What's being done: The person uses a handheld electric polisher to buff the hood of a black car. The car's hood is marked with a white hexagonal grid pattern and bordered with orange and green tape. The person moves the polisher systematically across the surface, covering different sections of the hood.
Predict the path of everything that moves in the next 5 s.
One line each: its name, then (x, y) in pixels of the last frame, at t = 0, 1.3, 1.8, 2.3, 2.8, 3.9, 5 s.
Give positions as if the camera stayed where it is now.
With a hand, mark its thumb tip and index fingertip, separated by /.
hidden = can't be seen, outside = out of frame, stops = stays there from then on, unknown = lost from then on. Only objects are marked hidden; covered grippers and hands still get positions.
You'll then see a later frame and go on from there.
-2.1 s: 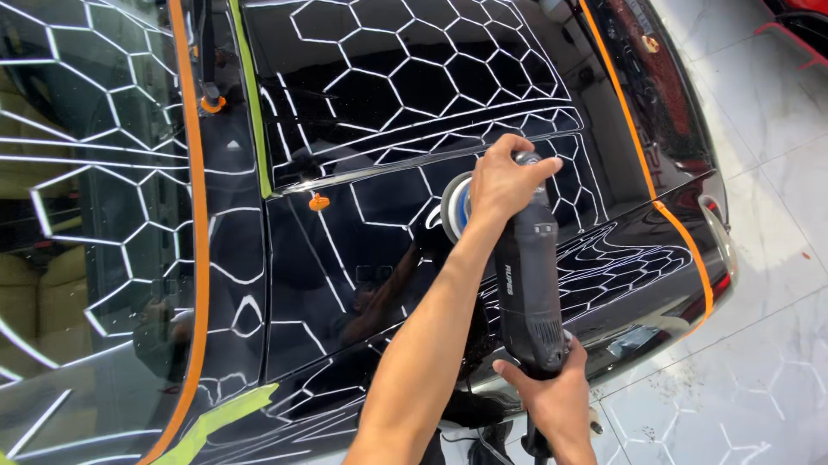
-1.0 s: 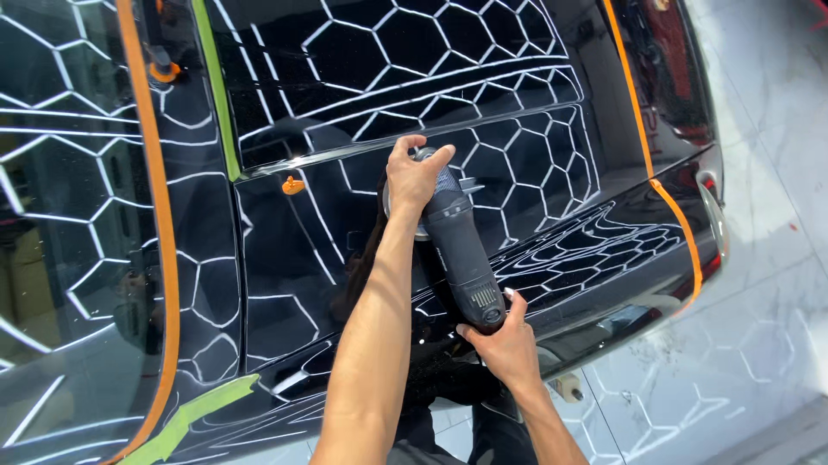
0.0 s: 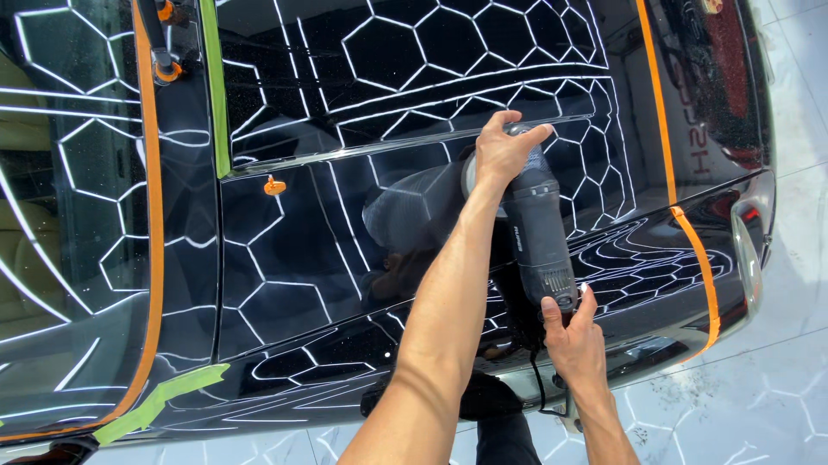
black electric polisher: (538, 229) (562, 180) (683, 172) (657, 169) (565, 186) (669, 199) (670, 207)
left hand: (546, 129)/(521, 119) (567, 87)/(531, 81) (720, 72)/(669, 72) (692, 71)/(646, 71) (562, 91)/(532, 87) (768, 143)/(724, 127) (773, 166)/(731, 144)
right hand: (548, 299)/(582, 288) (585, 253)/(603, 243) (695, 231)/(691, 232) (664, 238)/(668, 246) (590, 257)/(592, 254) (610, 234)/(621, 267) (599, 239)/(603, 258)

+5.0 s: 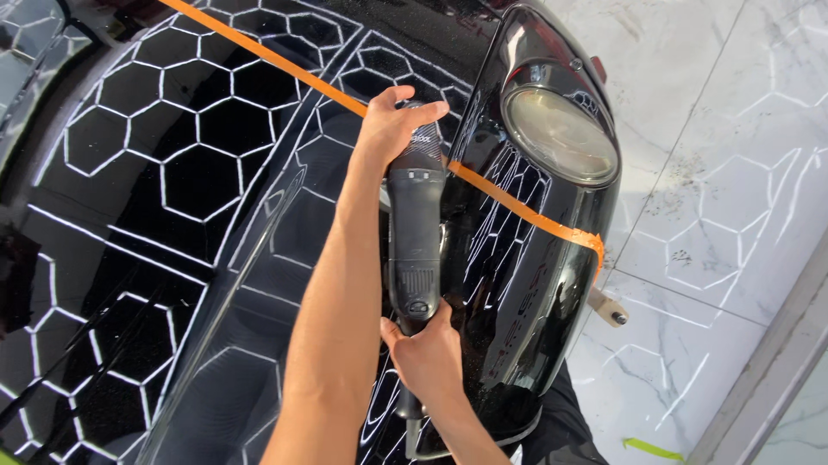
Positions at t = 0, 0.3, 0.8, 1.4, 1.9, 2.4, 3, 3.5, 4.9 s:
black electric polisher: (415, 220) (392, 248) (361, 358) (399, 278) (422, 231) (394, 341) outside outside outside
left hand: (443, 108)/(412, 93) (411, 136)/(386, 119) (365, 250)/(344, 226) (412, 167)/(388, 149) (433, 124)/(405, 112) (367, 236)/(346, 214) (279, 410)/(264, 368) outside (197, 463)/(175, 447)
right hand: (386, 321)/(421, 305) (370, 351)/(414, 329) (355, 459)/(403, 420) (384, 380)/(417, 361) (407, 338)/(433, 333) (407, 441)/(436, 405) outside outside outside

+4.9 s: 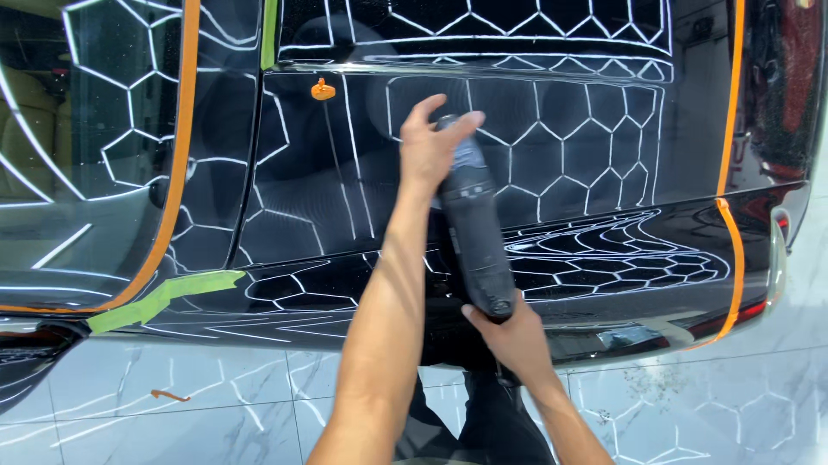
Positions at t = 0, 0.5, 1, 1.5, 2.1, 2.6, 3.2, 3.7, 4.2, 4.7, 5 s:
black electric polisher: (475, 226) (489, 198) (337, 198) (269, 172) (259, 72) outside (259, 80) (245, 194) (248, 269) (277, 252) (284, 270)
left hand: (487, 125)/(448, 100) (500, 84)/(479, 70) (316, 86)/(310, 72) (223, 50)/(225, 41) outside outside outside (170, 87)/(157, 81) (158, 194)/(137, 187) (188, 172)/(169, 167) (189, 196)/(184, 191)
right hand: (464, 313)/(492, 302) (468, 283)/(486, 300) (333, 293)/(358, 290) (279, 263)/(316, 256) (253, 163)/(302, 154) (253, 97)/(294, 97) (275, 173)/(318, 162) (281, 278)/(322, 247) (300, 342)/(330, 296) (329, 324)/(358, 274) (335, 342)/(365, 293)

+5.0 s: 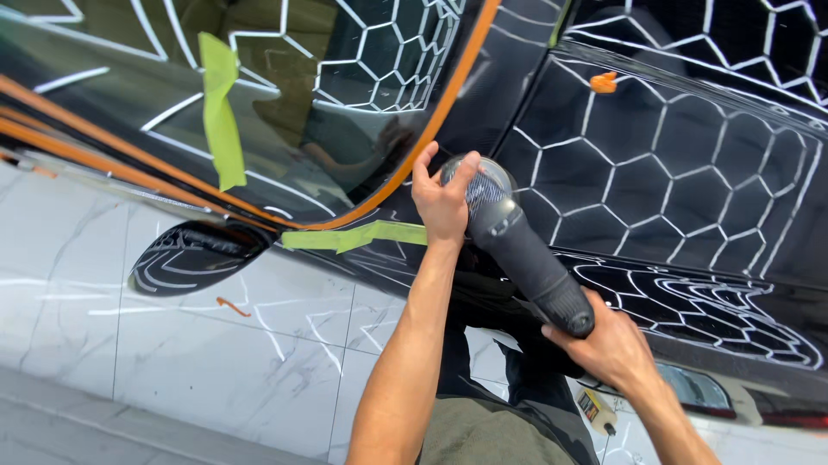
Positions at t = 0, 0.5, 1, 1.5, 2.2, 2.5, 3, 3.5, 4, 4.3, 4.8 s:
black electric polisher: (521, 251) (435, 286) (436, 282) (523, 269) (539, 243) (570, 209) (536, 258) (679, 272) (716, 283) (608, 277) (624, 280)
left hand: (473, 156)/(439, 144) (365, 212)/(343, 205) (362, 209)/(336, 201) (452, 188)/(419, 178) (475, 157)/(437, 147) (520, 112)/(482, 102) (491, 169)/(448, 152) (670, 176)/(608, 147) (756, 185)/(678, 150) (599, 185)/(548, 153) (619, 185)/(568, 156)
right hand: (549, 333)/(573, 293) (483, 354)/(508, 304) (487, 349)/(508, 296) (566, 339)/(591, 287) (573, 315)/(598, 275) (587, 291)/(623, 288) (557, 327)/(576, 286) (679, 346)/(697, 322) (685, 363)/(703, 355) (614, 352)/(634, 329) (627, 354)/(645, 332)

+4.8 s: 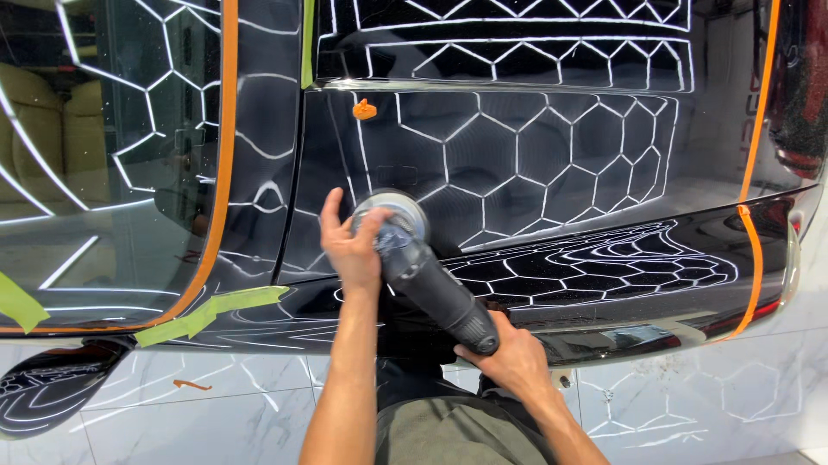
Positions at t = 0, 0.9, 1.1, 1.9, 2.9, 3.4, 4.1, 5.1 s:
black electric polisher: (431, 285) (428, 238) (392, 224) (351, 150) (472, 165) (444, 99) (396, 80) (542, 162)
left hand: (381, 209)/(342, 190) (381, 152)/(339, 134) (324, 135)/(280, 124) (282, 45)/(243, 43) (439, 63)/(388, 49) outside outside (537, 52)/(492, 35)
right hand: (459, 349)/(483, 318) (452, 314)/(478, 289) (423, 297)/(448, 268) (383, 234)/(415, 213) (492, 250)/(517, 231) (475, 186)/(493, 169) (446, 168)/(468, 145) (537, 255)/(561, 258)

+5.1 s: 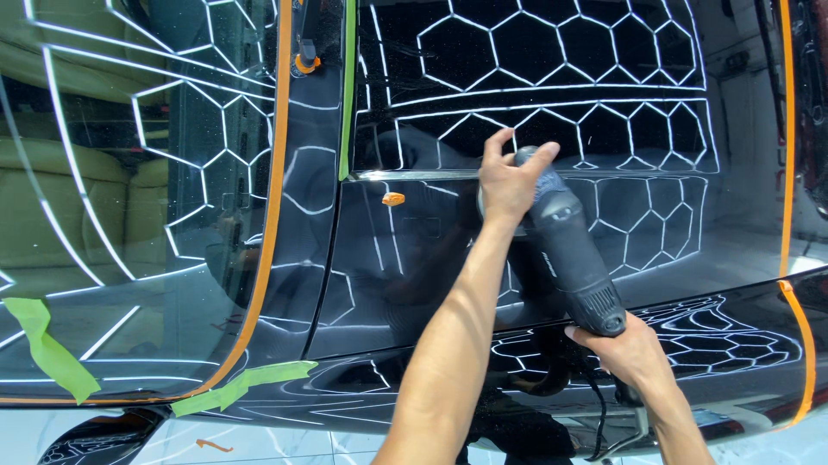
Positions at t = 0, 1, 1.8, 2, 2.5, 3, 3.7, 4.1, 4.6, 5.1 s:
black electric polisher: (569, 245) (486, 242) (668, 269) (655, 264) (600, 269) (663, 266) (751, 249) (792, 253) (730, 258) (610, 260)
left hand: (558, 150)/(516, 132) (447, 143)/(416, 133) (673, 168)/(626, 149) (657, 165)/(614, 146) (595, 169)/(569, 156) (662, 168)/(663, 165) (774, 153)/(766, 159) (822, 157)/(809, 159) (753, 159)/(739, 162) (618, 158)/(612, 168)
right hand: (570, 336)/(596, 339) (514, 324)/(542, 299) (714, 330)/(717, 301) (683, 331)/(695, 301) (616, 370)/(629, 368) (661, 362)/(672, 375) (760, 327)/(749, 371) (811, 328)/(784, 374) (749, 332)/(730, 378) (636, 335)/(617, 369)

